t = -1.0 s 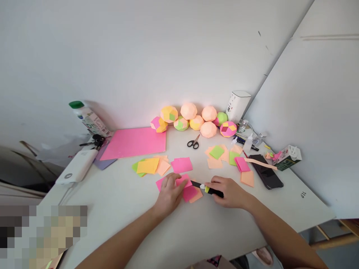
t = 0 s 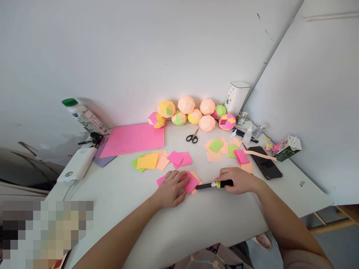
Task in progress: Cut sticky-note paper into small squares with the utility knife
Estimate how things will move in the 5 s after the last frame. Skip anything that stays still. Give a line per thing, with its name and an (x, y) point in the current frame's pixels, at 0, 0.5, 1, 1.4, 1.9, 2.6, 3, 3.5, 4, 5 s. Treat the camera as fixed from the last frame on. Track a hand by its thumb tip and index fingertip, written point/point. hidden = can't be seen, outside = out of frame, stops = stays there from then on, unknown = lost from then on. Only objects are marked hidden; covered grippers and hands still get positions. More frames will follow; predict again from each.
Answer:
folded pink sticky-note paper: (189, 183) (186, 180) (176, 177) (182, 177) (183, 182) (183, 181) (183, 182) (183, 181) (183, 182) (189, 181)
left hand: (184, 191)/(192, 180) (182, 183)/(187, 179) (174, 177)/(178, 175) (182, 181)/(187, 181) (185, 187)/(189, 176) (185, 185)/(189, 176) (184, 184)/(189, 176) (185, 186)/(189, 176) (185, 185)/(189, 176) (194, 206)/(194, 179)

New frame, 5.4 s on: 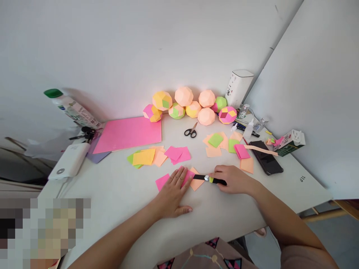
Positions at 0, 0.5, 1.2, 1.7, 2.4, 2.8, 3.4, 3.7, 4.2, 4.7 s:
black utility knife: (209, 179) (207, 178) (204, 175) (198, 172) (197, 171) (202, 172) (204, 174) (210, 179) (212, 183) (211, 183)
right hand: (220, 182)/(207, 177) (219, 182)/(207, 177) (212, 179)/(203, 173) (206, 175)/(198, 169) (204, 175)/(196, 168) (211, 175)/(201, 170) (216, 177)/(204, 173) (225, 179)/(210, 178) (226, 183)/(210, 183) (225, 183)/(210, 183)

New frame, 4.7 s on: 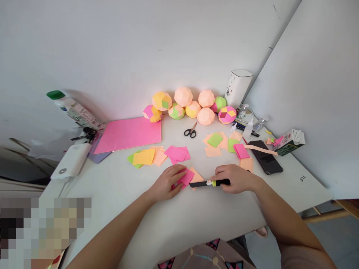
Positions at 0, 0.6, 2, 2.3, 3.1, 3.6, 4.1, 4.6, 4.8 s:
left hand: (182, 182)/(190, 172) (172, 172)/(180, 168) (184, 185)/(190, 174) stops

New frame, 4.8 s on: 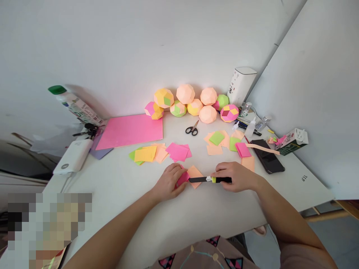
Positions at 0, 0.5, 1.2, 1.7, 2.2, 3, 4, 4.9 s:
black utility knife: (210, 179) (210, 179) (209, 183) (204, 184) (205, 182) (205, 177) (199, 173) (208, 171)
left hand: (186, 181)/(189, 172) (184, 180)/(190, 172) (184, 179)/(183, 182) (184, 178)/(181, 183) (184, 178)/(181, 182) (183, 178)/(180, 183) (183, 178)/(180, 183) (185, 180)/(183, 180)
right hand: (224, 181)/(211, 179) (224, 181)/(211, 179) (223, 187)/(210, 184) (215, 190)/(204, 184) (217, 186)/(205, 181) (214, 181)/(204, 175) (209, 178)/(199, 171) (219, 176)/(207, 171)

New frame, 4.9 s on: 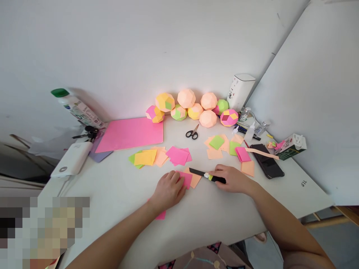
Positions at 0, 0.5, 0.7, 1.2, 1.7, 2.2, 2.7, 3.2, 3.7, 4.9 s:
black utility knife: (208, 176) (210, 175) (209, 175) (209, 175) (211, 178) (210, 185) (210, 185) (210, 185) (210, 185) (206, 187)
peach sticky-note paper: (194, 179) (194, 179) (194, 179) (190, 179) (188, 175) (188, 172) stops
flat pink sticky-note sheet: (162, 215) (153, 222) stops
left hand: (185, 184)/(183, 184) (186, 189)/(188, 183) (186, 193)/(191, 184) (187, 190)/(189, 178) (185, 185)/(186, 175) (185, 183)/(185, 174) (184, 182)/(185, 175) (184, 182)/(185, 174) (183, 182)/(186, 174) (184, 182)/(186, 179)
right hand: (219, 181)/(207, 175) (221, 181)/(209, 174) (221, 180)/(208, 174) (220, 180)/(208, 174) (223, 181)/(209, 178) (225, 186)/(209, 184) (225, 187)/(209, 185) (224, 187)/(209, 185) (224, 189)/(210, 185) (218, 191)/(206, 186)

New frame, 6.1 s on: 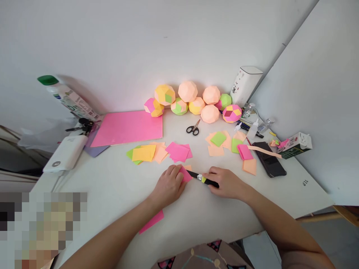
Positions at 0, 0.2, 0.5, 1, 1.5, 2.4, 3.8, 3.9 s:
black utility knife: (202, 179) (200, 177) (199, 176) (196, 174) (197, 173) (207, 179) (210, 181) (210, 181)
right hand: (211, 184)/(201, 177) (210, 183)/(200, 175) (207, 182)/(198, 174) (205, 181)/(197, 172) (205, 181)/(197, 171) (219, 184)/(205, 177) (224, 184)/(209, 180) (223, 185)/(209, 180)

